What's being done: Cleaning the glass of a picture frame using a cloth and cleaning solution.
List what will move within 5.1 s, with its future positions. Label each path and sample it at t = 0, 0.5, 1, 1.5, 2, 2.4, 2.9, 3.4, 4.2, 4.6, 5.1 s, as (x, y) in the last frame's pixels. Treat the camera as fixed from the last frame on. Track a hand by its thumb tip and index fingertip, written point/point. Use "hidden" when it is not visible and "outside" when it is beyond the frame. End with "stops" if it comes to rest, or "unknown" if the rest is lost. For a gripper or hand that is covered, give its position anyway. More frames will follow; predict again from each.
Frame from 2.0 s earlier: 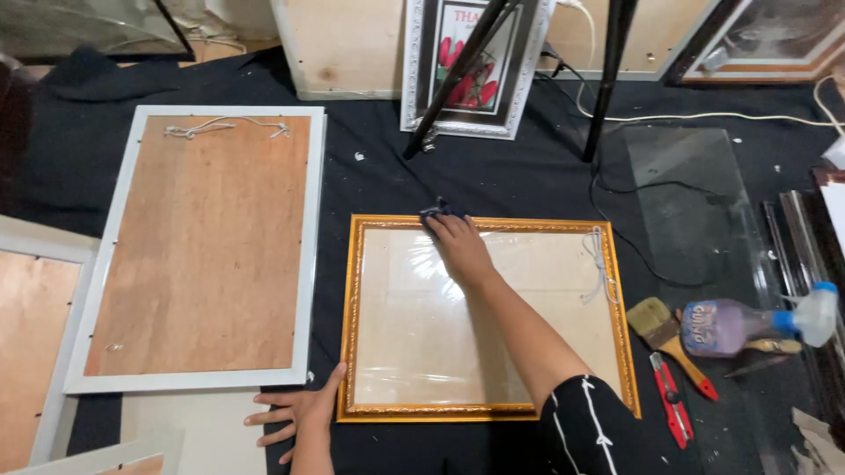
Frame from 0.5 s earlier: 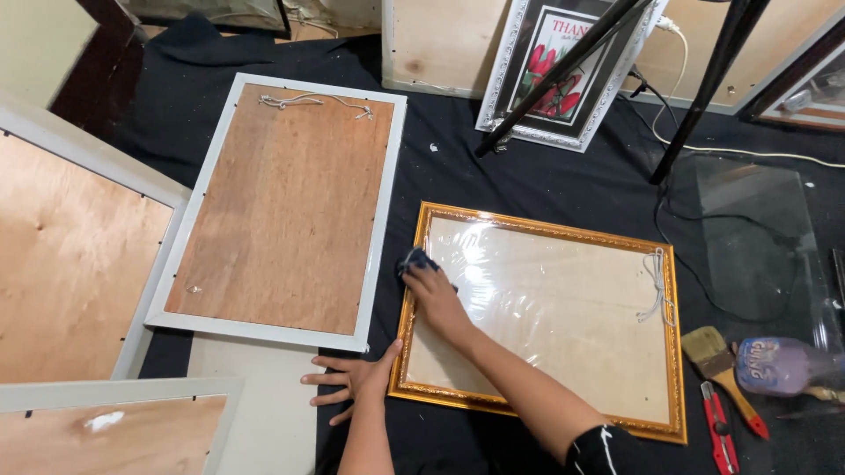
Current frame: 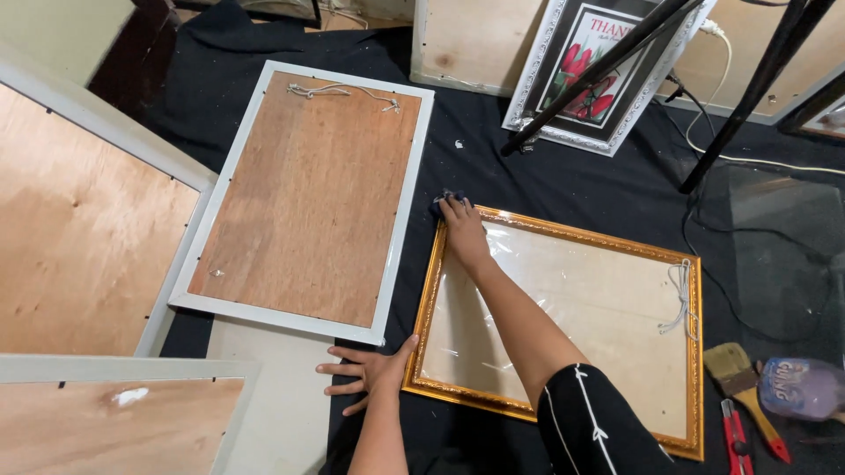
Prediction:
dark blue cloth: (449, 203) (420, 320) (417, 367) (428, 383) (552, 419) (534, 404) (653, 445) (613, 429) (702, 442) (695, 436) (613, 419)
left hand: (421, 334)/(328, 354) (397, 328)/(330, 353) (395, 332)/(331, 351) (373, 341)/(326, 355) (393, 335)/(328, 354) (432, 376)/(385, 357) (434, 380)/(400, 356) (530, 433)/(554, 407) (543, 429)/(545, 422) (542, 428)/(545, 420) (483, 378)/(467, 361)
right hand: (455, 219)/(441, 199) (426, 347)/(409, 327) (417, 399)/(403, 383) (431, 417)/(413, 400) (573, 452)/(544, 435) (540, 436)/(517, 416) outside/(644, 463) (623, 465)/(604, 448) (686, 461)/(693, 443) (680, 455)/(685, 434) (602, 444)/(603, 436)

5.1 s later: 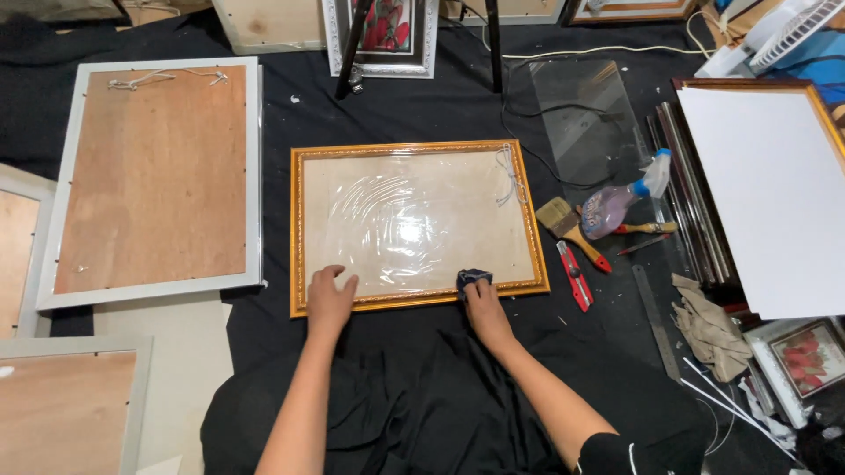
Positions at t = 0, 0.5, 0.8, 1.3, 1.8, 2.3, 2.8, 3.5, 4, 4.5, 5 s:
dark blue cloth: (473, 278) (310, 296) (301, 305) (298, 255) (293, 198) (301, 147) (307, 142) (479, 132) (520, 174) (529, 266) (547, 271)
left hand: (355, 278)/(342, 271) (267, 292)/(278, 300) (260, 289)/(282, 292) (250, 283)/(280, 285) (281, 265)/(289, 279) (292, 264)/(293, 281) (291, 263)/(290, 279) (292, 267)/(285, 283) (290, 265)/(286, 282) (511, 277)/(512, 252) (547, 293)/(544, 286)
right hand: (471, 301)/(468, 293) (309, 319)/(310, 316) (307, 329)/(295, 320) (299, 286)/(285, 268) (294, 215)/(281, 199) (312, 158)/(297, 145) (301, 158)/(296, 142) (479, 148)/(476, 128) (516, 189)/(523, 169) (539, 273)/(533, 258) (567, 264)/(557, 248)

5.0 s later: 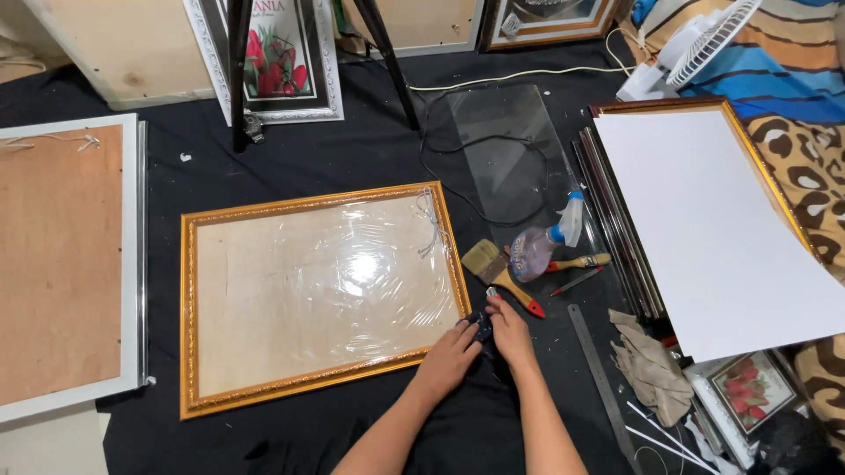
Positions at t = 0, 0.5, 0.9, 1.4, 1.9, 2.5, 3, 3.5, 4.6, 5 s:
dark blue cloth: (478, 326) (472, 303) (445, 232) (453, 233) (445, 199) (451, 214) (455, 243) (447, 184) (407, 345) (465, 343)
left hand: (478, 352)/(476, 344) (474, 323)/(481, 311) (439, 245)/(458, 230) (445, 257)/(462, 240) (458, 227)/(456, 200) (449, 241)/(457, 222) (455, 262)/(462, 248) (444, 199)/(442, 198) (393, 375)/(401, 369) (464, 371)/(476, 363)
right hand: (498, 316)/(488, 297) (494, 306)/(483, 296) (477, 309)/(475, 298) (482, 308)/(475, 295) (478, 306)/(473, 297) (478, 306)/(471, 297) (476, 310)/(474, 297) (476, 312)/(469, 296) (479, 314)/(470, 305) (493, 320)/(489, 304)

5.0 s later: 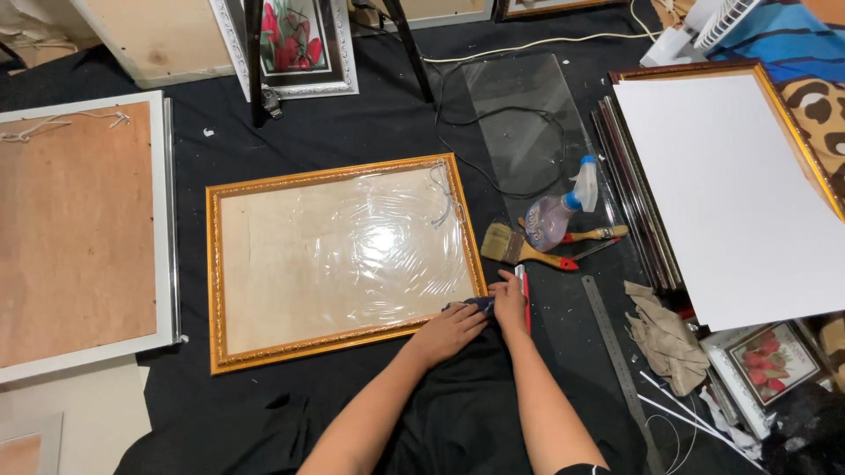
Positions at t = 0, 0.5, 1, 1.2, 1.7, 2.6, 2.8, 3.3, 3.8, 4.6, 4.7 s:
dark blue cloth: (475, 306) (439, 312) (380, 330) (307, 342) (443, 310) (244, 353) (229, 339) (223, 261) (224, 292) (230, 184) (268, 177)
left hand: (474, 332)/(486, 325) (439, 335)/(450, 324) (374, 349)/(376, 347) (302, 360)/(305, 357) (451, 325)/(450, 328) (245, 369)/(245, 366) (216, 373)/(227, 348) (227, 284)/(225, 258) (227, 326)/(223, 291) (234, 191)/(235, 177) (277, 184)/(276, 172)
right hand: (504, 286)/(501, 272) (493, 281)/(485, 270) (490, 289)/(486, 271) (489, 288)/(485, 270) (490, 286)/(486, 269) (487, 284)/(493, 270) (486, 277)/(493, 268) (484, 282)/(493, 272) stops

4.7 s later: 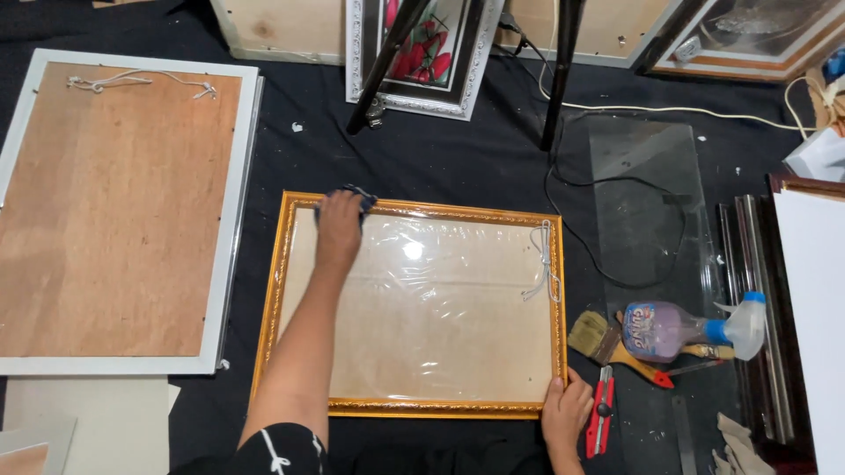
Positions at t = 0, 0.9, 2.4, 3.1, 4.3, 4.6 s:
dark blue cloth: (351, 201) (417, 221) (311, 277) (500, 307) (438, 339) (280, 347)
left hand: (359, 211)/(361, 197) (417, 251)/(428, 225) (336, 298)/(315, 277) (476, 337)/(503, 314) (426, 370)/(444, 349) (289, 380)/(288, 347)
right hand: (559, 379)/(569, 370) (555, 376)/(565, 367) (558, 371)/(560, 361) (560, 370)/(559, 362) (561, 368)/(556, 362) (555, 366)/(552, 359)

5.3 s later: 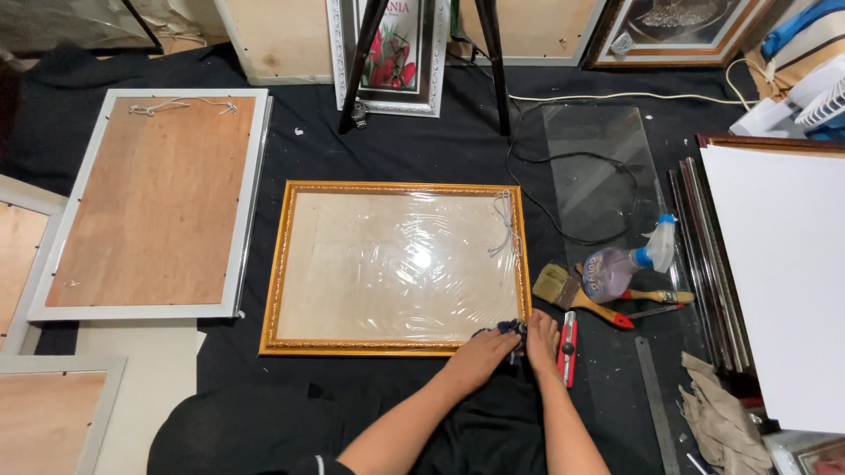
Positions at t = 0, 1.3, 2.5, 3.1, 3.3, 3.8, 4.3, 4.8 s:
dark blue cloth: (510, 332) (514, 320) (313, 226) (338, 275) (343, 311) (365, 201) (403, 281) (435, 242)
left hand: (505, 351)/(521, 337) (521, 342)/(522, 336) (307, 245)/(310, 221) (322, 300)/(341, 269) (338, 338)/(347, 304) (375, 221)/(366, 190) (392, 305)/(408, 274) (442, 267)/(440, 237)

